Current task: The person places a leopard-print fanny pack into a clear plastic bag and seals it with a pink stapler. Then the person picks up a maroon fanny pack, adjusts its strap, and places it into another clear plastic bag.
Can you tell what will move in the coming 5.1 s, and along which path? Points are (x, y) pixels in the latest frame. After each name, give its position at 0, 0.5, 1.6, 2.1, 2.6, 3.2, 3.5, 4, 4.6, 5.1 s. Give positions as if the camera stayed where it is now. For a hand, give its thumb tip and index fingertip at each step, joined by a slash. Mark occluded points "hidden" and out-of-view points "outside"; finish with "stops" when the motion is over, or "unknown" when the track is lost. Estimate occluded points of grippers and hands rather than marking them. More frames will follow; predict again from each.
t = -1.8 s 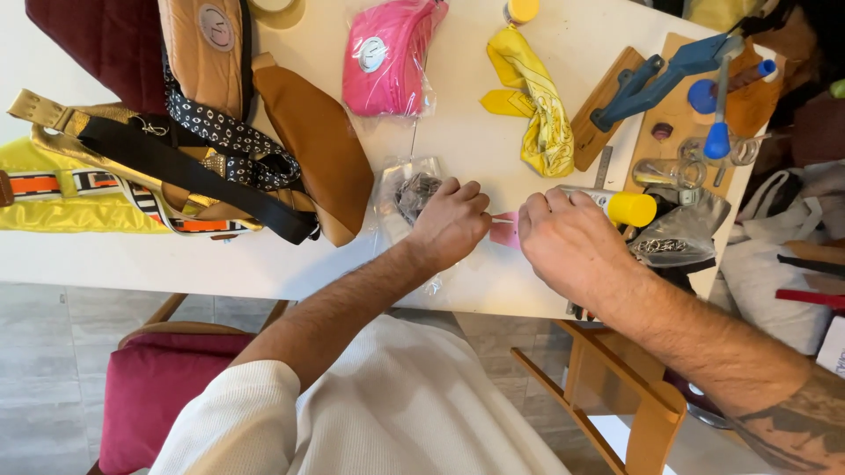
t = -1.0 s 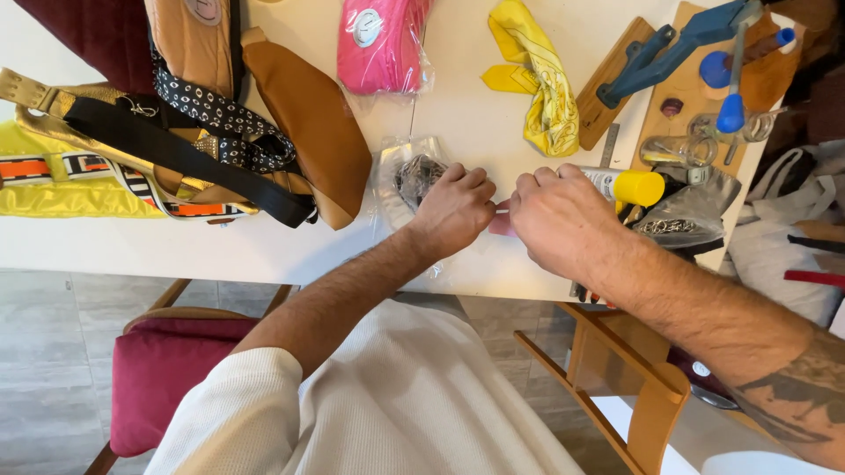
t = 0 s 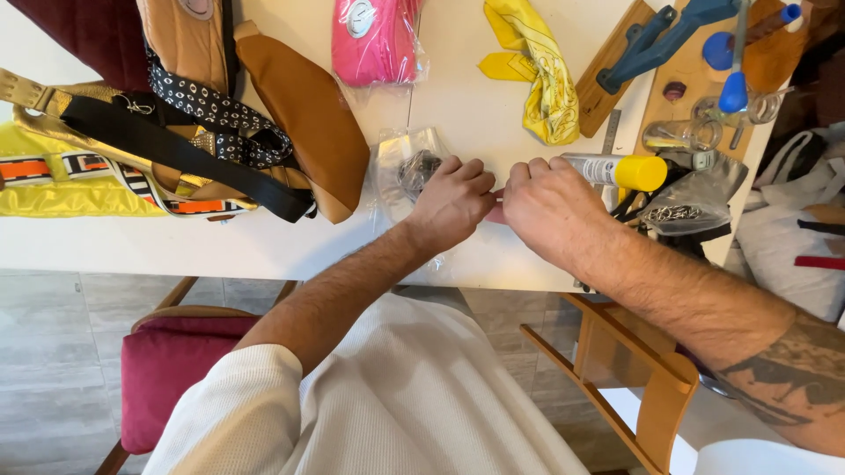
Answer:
pink stapler: (498, 208) (510, 206) (535, 234) (529, 234) (521, 235) (511, 233) (510, 234) (527, 277) (527, 228) (540, 226)
leopard-print fanny pack in clear plastic: (419, 173) (420, 172) (436, 172) (449, 176) (456, 175) (463, 180) (462, 180) (466, 182) (461, 211) (458, 222)
left hand: (498, 197)/(482, 206) (490, 191)/(477, 202) (492, 200)/(475, 211) (489, 208)/(477, 219) (494, 205)/(477, 216) (487, 215)/(479, 217) (486, 214)/(479, 214) (482, 216)/(476, 213) (446, 248)/(439, 231) (432, 253)/(436, 248)
right hand: (528, 197)/(525, 196) (544, 211)/(539, 190) (534, 209)/(522, 246) (519, 211)/(518, 246) (513, 209)/(505, 244) (507, 216)/(502, 241) (506, 221)/(506, 243) (520, 297)/(510, 299) (480, 233)/(500, 221) (507, 230)/(515, 226)

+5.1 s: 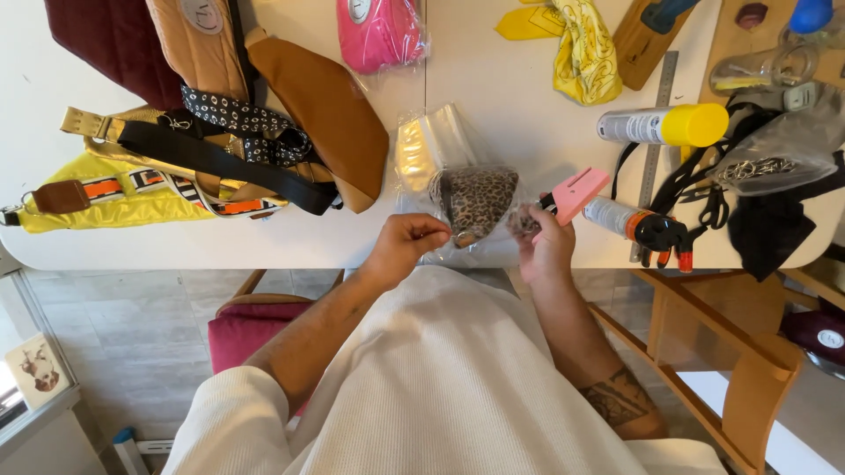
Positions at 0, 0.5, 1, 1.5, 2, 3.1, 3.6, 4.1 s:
pink stapler: (570, 198) (512, 234) (535, 229) (517, 204) (504, 200) (532, 232) (490, 237) (489, 233)
leopard-print fanny pack in clear plastic: (475, 202) (478, 197) (435, 191) (449, 221) (447, 228) (446, 205) (445, 235) (427, 234)
left hand: (446, 236)/(451, 230) (481, 236)/(468, 227) (491, 224)/(486, 214) (488, 230)/(476, 223) (423, 216)/(452, 207) (450, 204)/(449, 204) (449, 218)/(455, 211) (453, 244)/(458, 239)
right hand: (532, 205)/(544, 200) (489, 257)/(483, 206) (494, 261)/(502, 218) (468, 236)/(475, 217) (481, 229)/(480, 204) (496, 273)/(495, 228) (466, 277)/(463, 258) (473, 264)/(469, 246)

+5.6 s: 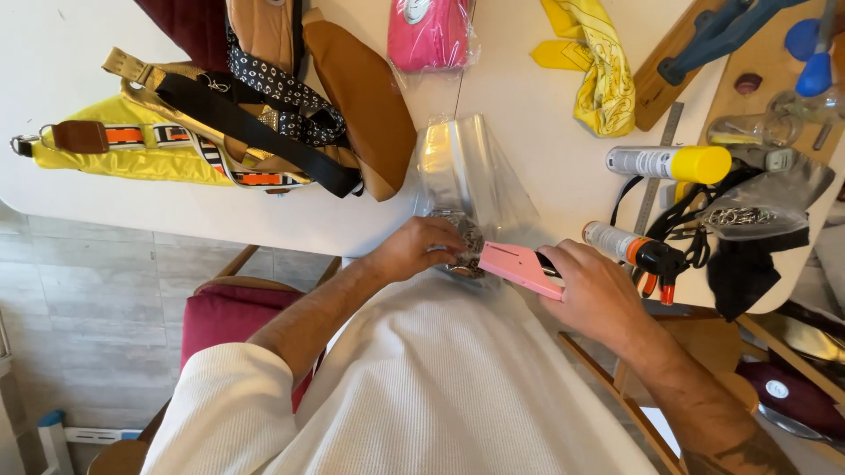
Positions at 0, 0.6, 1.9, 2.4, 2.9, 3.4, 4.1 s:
pink stapler: (524, 269) (521, 270) (490, 257) (502, 254) (545, 200) (534, 200) (535, 211)
leopard-print fanny pack in clear plastic: (457, 243) (442, 218) (440, 211) (446, 221) (456, 209) (460, 220) (525, 54)
left hand: (458, 258)/(465, 249) (478, 240)/(475, 241) (482, 236)/(472, 239) (475, 235)/(469, 237) (456, 235)/(417, 154) (481, 195)/(469, 151) (464, 234)/(467, 229)
right hand: (545, 293)/(541, 251) (547, 299)/(552, 248) (527, 257)/(528, 248) (542, 265)/(544, 239) (538, 224)/(552, 216) (517, 218)/(534, 209) (538, 69)/(555, 45)

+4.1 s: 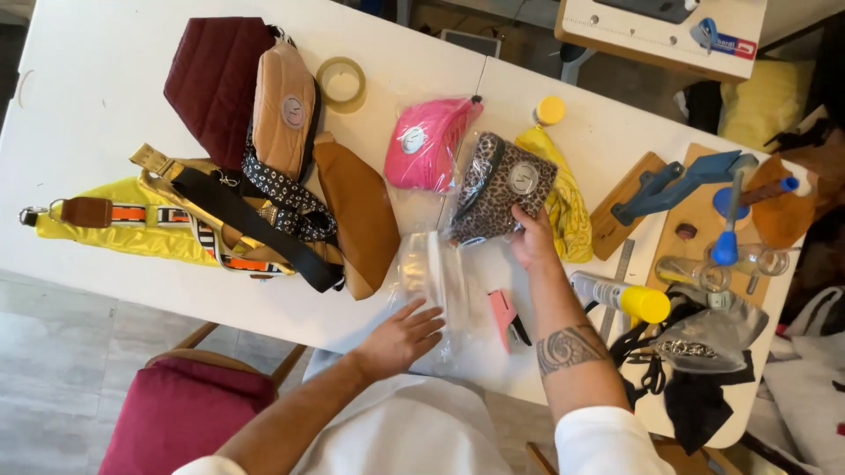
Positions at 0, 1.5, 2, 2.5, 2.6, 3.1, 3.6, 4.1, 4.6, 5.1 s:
leopard-print fanny pack in clear plastic: (502, 189) (473, 168) stops
gold fanny pack with black strap: (235, 219) (235, 219) (244, 221) outside outside outside (148, 64) (131, 67) stops
maroon quilted fanny pack: (215, 84) (215, 84) (215, 84) (215, 84) (215, 84) (215, 84) (215, 84) (213, 77) (146, 185) (219, 297)
black strap with metal clasps: hidden hidden hidden hidden hidden hidden hidden hidden outside (158, 218)
left hand: (436, 342)/(439, 338) (325, 273)/(346, 243) (157, 175)/(168, 179) outside outside outside (119, 146)/(116, 148) (206, 104)/(199, 110) (2, 253)/(8, 282) (195, 308)/(152, 221)
right hand: (512, 202)/(527, 184) (378, 316)/(382, 298) (329, 329)/(336, 317) (358, 334)/(359, 322) (362, 332)/(364, 321) (297, 318)/(305, 310) (261, 323)/(271, 317) (244, 317)/(253, 312) (276, 228)/(263, 230) (254, 167)/(163, 193)

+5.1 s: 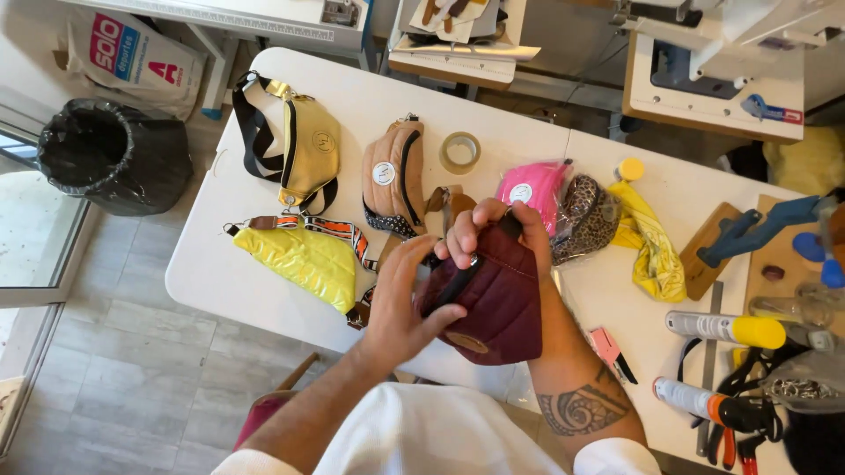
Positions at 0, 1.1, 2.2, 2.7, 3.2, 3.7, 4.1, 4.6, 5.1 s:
maroon quilted fanny pack: (488, 297) (384, 320) (395, 332) (403, 340) (386, 351) (377, 355) (370, 362) (384, 359) (368, 299)
black strap with metal clasps: (510, 227) (442, 278) (411, 268) (427, 276) (418, 282) (421, 284) (419, 286) (419, 287) (476, 276)
left hand: (470, 305)/(433, 243) (438, 262)/(427, 283) (428, 273)/(434, 250) (435, 285)/(438, 262) (442, 287)/(446, 269) (439, 290)/(450, 276) (445, 294)/(461, 283) (454, 295)/(450, 291) (425, 254)/(428, 238)
right hand: (523, 202)/(478, 217) (438, 276)/(439, 251) (432, 258)/(433, 239) (438, 273)/(448, 259) (425, 286)/(447, 262) (437, 284)/(454, 276) (437, 287)/(454, 281) (441, 277)/(455, 272) (575, 242)/(558, 233)

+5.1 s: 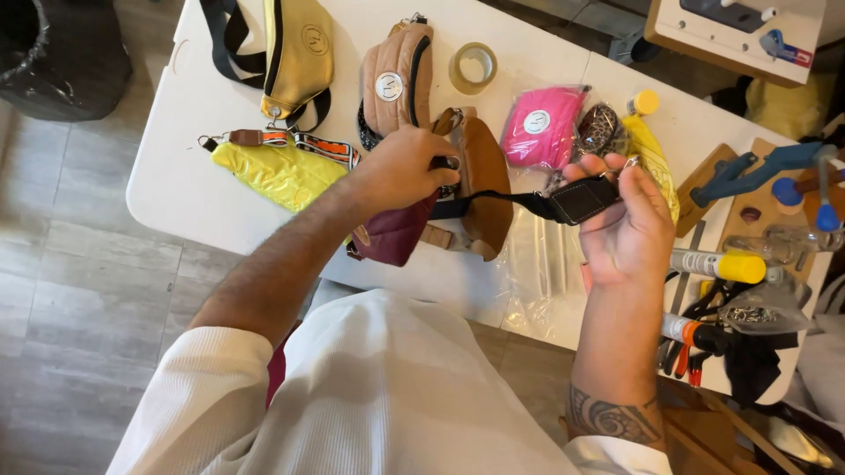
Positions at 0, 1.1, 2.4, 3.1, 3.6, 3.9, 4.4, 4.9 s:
maroon quilted fanny pack: (393, 224) (301, 114) (302, 114) (312, 111) (319, 97) (321, 95) (321, 105) (327, 97)
black strap with metal clasps: (541, 203) (563, 237) (409, 225) (417, 244) (408, 234) (402, 226) (405, 226) (445, 212)
left hand: (457, 176)/(458, 159) (439, 227)/(448, 213) (388, 167)/(388, 162) (395, 192)/(389, 179) (402, 181)/(401, 165) (408, 171)/(408, 157) (416, 162)/(413, 164) (425, 194)/(461, 157)
right hand: (629, 171)/(610, 159) (821, 232)/(816, 233) (424, 228)/(416, 231) (393, 192)/(385, 187) (395, 185)/(394, 180) (400, 179)/(399, 174) (415, 173)/(410, 181) (487, 165)/(473, 159)

